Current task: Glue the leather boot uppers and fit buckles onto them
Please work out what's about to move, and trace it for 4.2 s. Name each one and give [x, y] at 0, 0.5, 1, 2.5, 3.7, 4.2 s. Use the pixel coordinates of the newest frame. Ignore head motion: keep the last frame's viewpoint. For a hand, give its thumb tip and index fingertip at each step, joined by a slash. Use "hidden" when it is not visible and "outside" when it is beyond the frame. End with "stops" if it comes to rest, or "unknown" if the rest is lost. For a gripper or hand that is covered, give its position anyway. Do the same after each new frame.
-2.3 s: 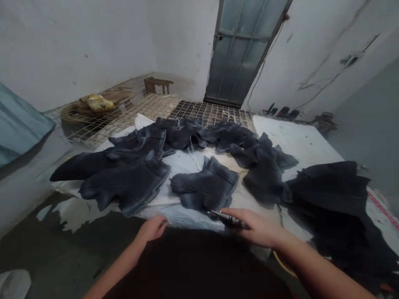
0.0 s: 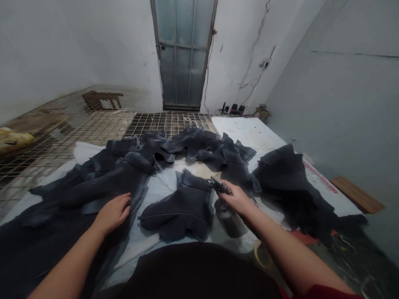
metal glue spray gun: [224, 199] [244, 227] [242, 242] [214, 203] [219, 203] [212, 217]
black leather boot upper: [181, 208] [181, 208] [181, 208] [177, 211] [64, 251] [100, 260]
left hand: [129, 207]/[130, 202] [135, 218]/[137, 212] [131, 238]/[133, 230] [194, 232]/[195, 228] [77, 275]/[93, 262] [106, 298]/[106, 277]
right hand: [222, 193]/[214, 183] [245, 229]/[231, 210] [247, 246]/[229, 225] [213, 203]/[201, 191] [219, 202]/[208, 189] [214, 220]/[198, 203]

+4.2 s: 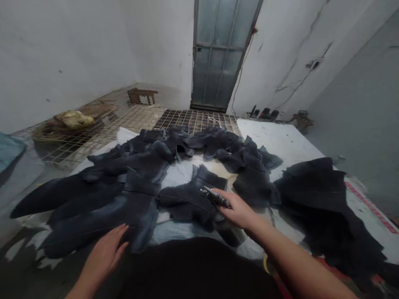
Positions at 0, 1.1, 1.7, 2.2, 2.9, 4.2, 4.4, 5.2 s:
metal glue spray gun: [219, 206] [254, 244] [252, 202] [241, 194] [242, 210] [272, 208] [272, 209] [274, 212]
black leather boot upper: [190, 198] [190, 198] [198, 193] [197, 192] [186, 147] [237, 142] [242, 141] [194, 119]
black leather boot upper: hidden hidden hidden hidden [191, 191] [191, 191] [191, 191] [203, 196]
left hand: [126, 242]/[128, 229] [173, 224]/[176, 216] [198, 210]/[197, 215] [196, 207]/[199, 210] [183, 135]/[187, 136] [261, 117]/[261, 120] [265, 115]/[265, 118] [209, 84]/[208, 83]
right hand: [220, 208]/[208, 191] [272, 259]/[244, 232] [257, 201]/[246, 185] [246, 192]/[238, 176] [254, 216]/[238, 194] [284, 213]/[294, 200] [277, 224]/[301, 209] [242, 212]/[238, 208]

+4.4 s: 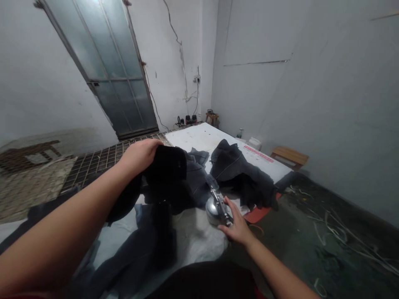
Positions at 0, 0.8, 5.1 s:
metal glue spray gun: [218, 208] [219, 210] [200, 236]
black leather boot upper: [156, 173] [101, 173] [144, 184]
black leather boot upper: [145, 248] [163, 242] hidden
left hand: [156, 147]/[162, 146] [95, 137]/[97, 135] unknown
right hand: [220, 225]/[226, 198] [200, 230]/[195, 229] [198, 240]/[192, 234]

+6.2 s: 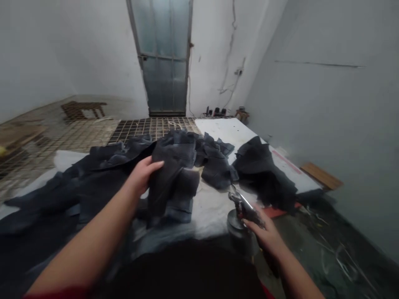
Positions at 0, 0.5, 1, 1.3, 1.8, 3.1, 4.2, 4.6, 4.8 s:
metal glue spray gun: [242, 213] [263, 246] [250, 199] [250, 201] [260, 235] [229, 207] [235, 236] [235, 230] [238, 213]
black leather boot upper: [167, 170] [208, 201] [204, 200] [204, 200] [203, 201] [201, 208] [207, 201] stops
left hand: [163, 166]/[162, 163] [204, 193]/[201, 192] [193, 196]/[190, 192] [190, 196]/[189, 191] [190, 198]/[190, 192] [178, 211]/[178, 203] [166, 207]/[164, 205] [167, 206]/[166, 204] [169, 203]/[168, 202]
right hand: [245, 220]/[242, 206] [266, 253]/[263, 235] [251, 202]/[248, 194] [253, 205]/[249, 197] [265, 246]/[256, 235] [234, 214]/[225, 205] [244, 247]/[230, 234] [242, 239]/[228, 225] [242, 220]/[233, 209]

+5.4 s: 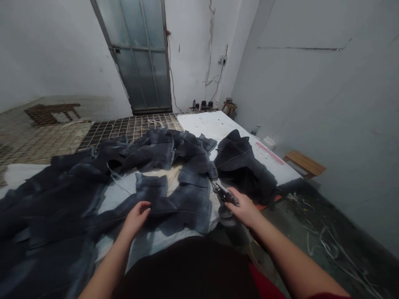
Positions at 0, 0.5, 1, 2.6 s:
metal glue spray gun: [225, 200] [242, 216] [235, 194] [228, 172]
left hand: [149, 208]/[149, 205] [194, 205]/[194, 201] [231, 175]/[228, 174] [254, 169]/[247, 161]
right hand: [228, 203]/[222, 195] [249, 225]/[237, 208] [238, 201]/[238, 188] [252, 155]/[249, 160]

